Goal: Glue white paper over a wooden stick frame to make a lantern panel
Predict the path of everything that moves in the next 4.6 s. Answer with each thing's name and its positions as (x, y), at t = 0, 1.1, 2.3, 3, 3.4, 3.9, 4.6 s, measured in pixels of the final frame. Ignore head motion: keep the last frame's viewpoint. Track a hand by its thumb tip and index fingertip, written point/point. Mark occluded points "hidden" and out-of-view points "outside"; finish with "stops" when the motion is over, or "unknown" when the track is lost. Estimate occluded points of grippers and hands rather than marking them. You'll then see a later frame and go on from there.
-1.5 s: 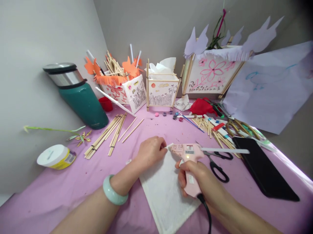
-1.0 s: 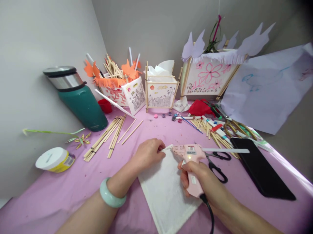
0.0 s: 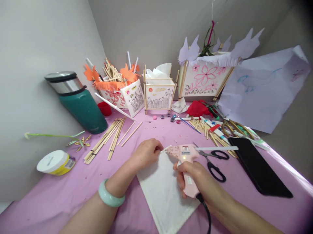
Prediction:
pink hot glue gun: (187, 160) (190, 156) (149, 143) (95, 147) stops
white paper-covered square frame: (166, 192) (170, 192) (171, 203) (170, 187) (176, 160) (179, 159) (182, 152)
left hand: (157, 151)/(163, 150) (159, 151)/(163, 152) (148, 168)/(147, 168) (142, 155)/(142, 157) (160, 133)/(159, 136) (162, 123)/(161, 133) (159, 122)/(160, 136)
right hand: (178, 168)/(174, 173) (181, 162)/(178, 167) (162, 158)/(155, 150) (185, 160)/(188, 164) (190, 136)/(193, 136) (192, 130)/(191, 134) (198, 127)/(197, 137)

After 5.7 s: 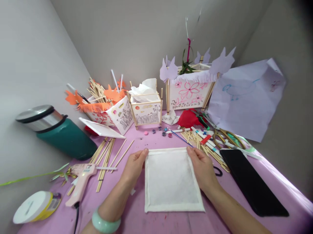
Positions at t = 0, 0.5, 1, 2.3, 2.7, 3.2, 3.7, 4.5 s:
white paper-covered square frame: (172, 179) (171, 176) (171, 177) (170, 172) (164, 166) (162, 168) (162, 151) (164, 140)
left hand: (149, 148)/(150, 161) (149, 148)/(152, 159) (149, 149)/(151, 161) (151, 154)/(152, 161) (147, 150)/(146, 156) (144, 150)/(142, 158) stops
right hand: (187, 147)/(187, 158) (189, 147)/(188, 157) (188, 147)/(188, 157) (191, 146)/(192, 158) (184, 151)/(183, 155) (180, 154)/(179, 156) (183, 153)/(179, 155) (183, 154)/(179, 152)

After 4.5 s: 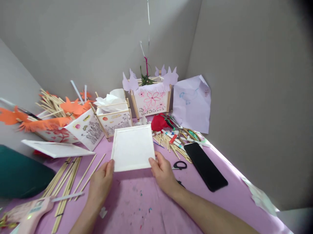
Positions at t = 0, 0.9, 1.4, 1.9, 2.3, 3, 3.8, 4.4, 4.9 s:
white paper-covered square frame: (134, 148) (142, 150) (134, 159) (124, 170) (128, 172) (135, 192) (135, 190) (135, 195) (136, 192)
left hand: (114, 162)/(113, 174) (129, 168)/(128, 180) unknown
right hand: (151, 158)/(149, 157) (146, 178)/(145, 169) (147, 167)/(144, 164) (148, 161)/(155, 171) (147, 160)/(152, 169) (150, 157)/(150, 158) (150, 156)/(152, 165) (151, 154)/(154, 166) (153, 153)/(157, 165)

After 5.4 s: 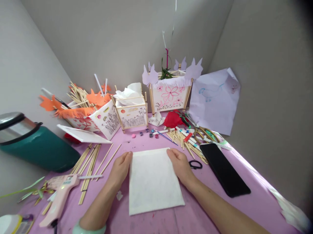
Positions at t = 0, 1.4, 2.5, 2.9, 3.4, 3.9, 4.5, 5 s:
white paper-covered square frame: (153, 179) (155, 188) stops
right hand: (168, 149)/(172, 159) (156, 171)/(154, 169) (164, 165)/(160, 168) (163, 166)/(162, 168) (157, 170)/(155, 174) (159, 167)/(160, 174) (158, 166)/(158, 172) (157, 166)/(153, 169)

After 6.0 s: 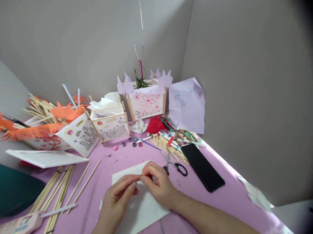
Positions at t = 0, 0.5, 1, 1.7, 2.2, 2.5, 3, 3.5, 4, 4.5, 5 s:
lavender paper sheet with bird drawing: (187, 105) (187, 105) (187, 105) (187, 105) (187, 105) (187, 105) (187, 105) (187, 105) (186, 107) (183, 124) (178, 153)
left hand: (137, 184)/(140, 178) (136, 184)/(140, 184) (136, 188)/(138, 190) (134, 180)/(134, 180) (136, 182)/(139, 180) (138, 183)/(139, 175) (138, 185)/(138, 181) (102, 171)/(100, 188) (105, 169)/(103, 166) (106, 171)/(107, 162) (118, 178)/(127, 162)
right hand: (143, 177)/(146, 182) (143, 184)/(145, 189) (143, 186)/(141, 190) (138, 177)/(134, 179) (140, 181)/(140, 188) (141, 178)/(143, 188) (136, 179)/(137, 194) (144, 171)/(142, 180) (198, 94)/(194, 94) unknown

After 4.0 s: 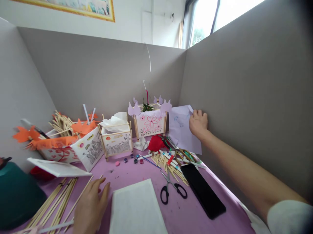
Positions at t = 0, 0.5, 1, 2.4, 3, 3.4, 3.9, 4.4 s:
lavender paper sheet with bird drawing: (185, 129) (182, 144) (177, 171) (146, 198) (144, 206) (144, 219) (140, 220) (140, 220)
green woven leaf butterfly: (147, 107) (147, 107) (147, 107) (147, 107) (153, 89) (147, 161) (131, 198) (131, 197)
left hand: (109, 184)/(106, 181) (110, 185)/(111, 176) (123, 191)/(130, 177) (142, 216)/(141, 191) (145, 227)/(140, 191) (125, 213)/(126, 190) (112, 201)/(118, 187) (126, 221)/(125, 193)

